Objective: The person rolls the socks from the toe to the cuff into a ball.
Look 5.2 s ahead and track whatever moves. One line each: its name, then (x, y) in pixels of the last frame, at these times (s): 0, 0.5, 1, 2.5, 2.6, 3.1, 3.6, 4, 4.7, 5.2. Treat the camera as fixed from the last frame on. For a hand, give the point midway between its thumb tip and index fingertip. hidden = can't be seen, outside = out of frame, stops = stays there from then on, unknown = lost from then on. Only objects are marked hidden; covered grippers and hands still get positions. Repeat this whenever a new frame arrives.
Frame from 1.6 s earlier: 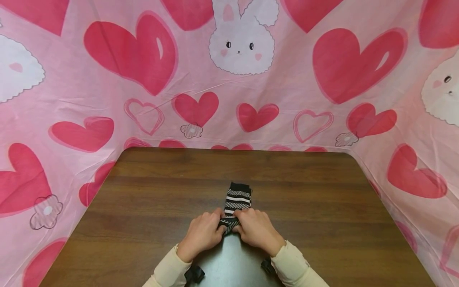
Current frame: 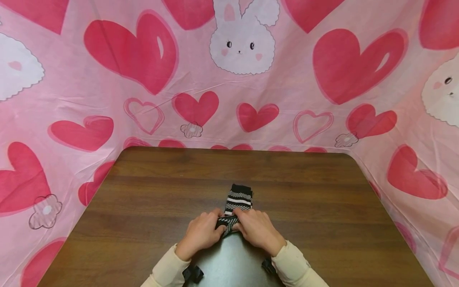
left hand: (223, 226) (223, 224) (224, 224) (228, 212) (229, 211) (232, 216) (229, 221) stops

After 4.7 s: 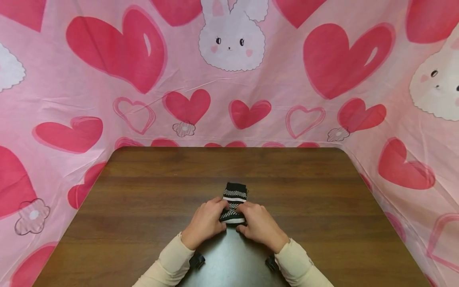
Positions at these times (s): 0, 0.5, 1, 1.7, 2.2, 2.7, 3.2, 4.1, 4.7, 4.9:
right hand: (237, 223) (237, 222) (237, 221) (238, 220) (237, 219) (236, 217) (234, 213) (234, 214) (234, 224) (235, 223)

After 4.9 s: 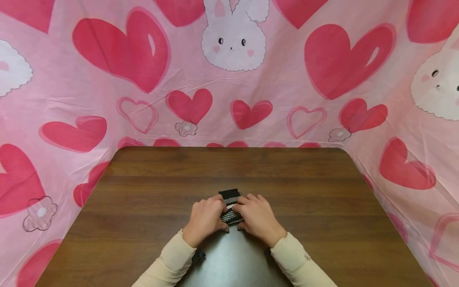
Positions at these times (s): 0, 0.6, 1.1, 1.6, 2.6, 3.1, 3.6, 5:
left hand: (227, 226) (223, 221) (226, 216) (225, 216) (224, 213) (222, 214) (221, 216) (222, 207)
right hand: (236, 221) (236, 214) (234, 214) (235, 216) (233, 213) (233, 214) (234, 217) (232, 211)

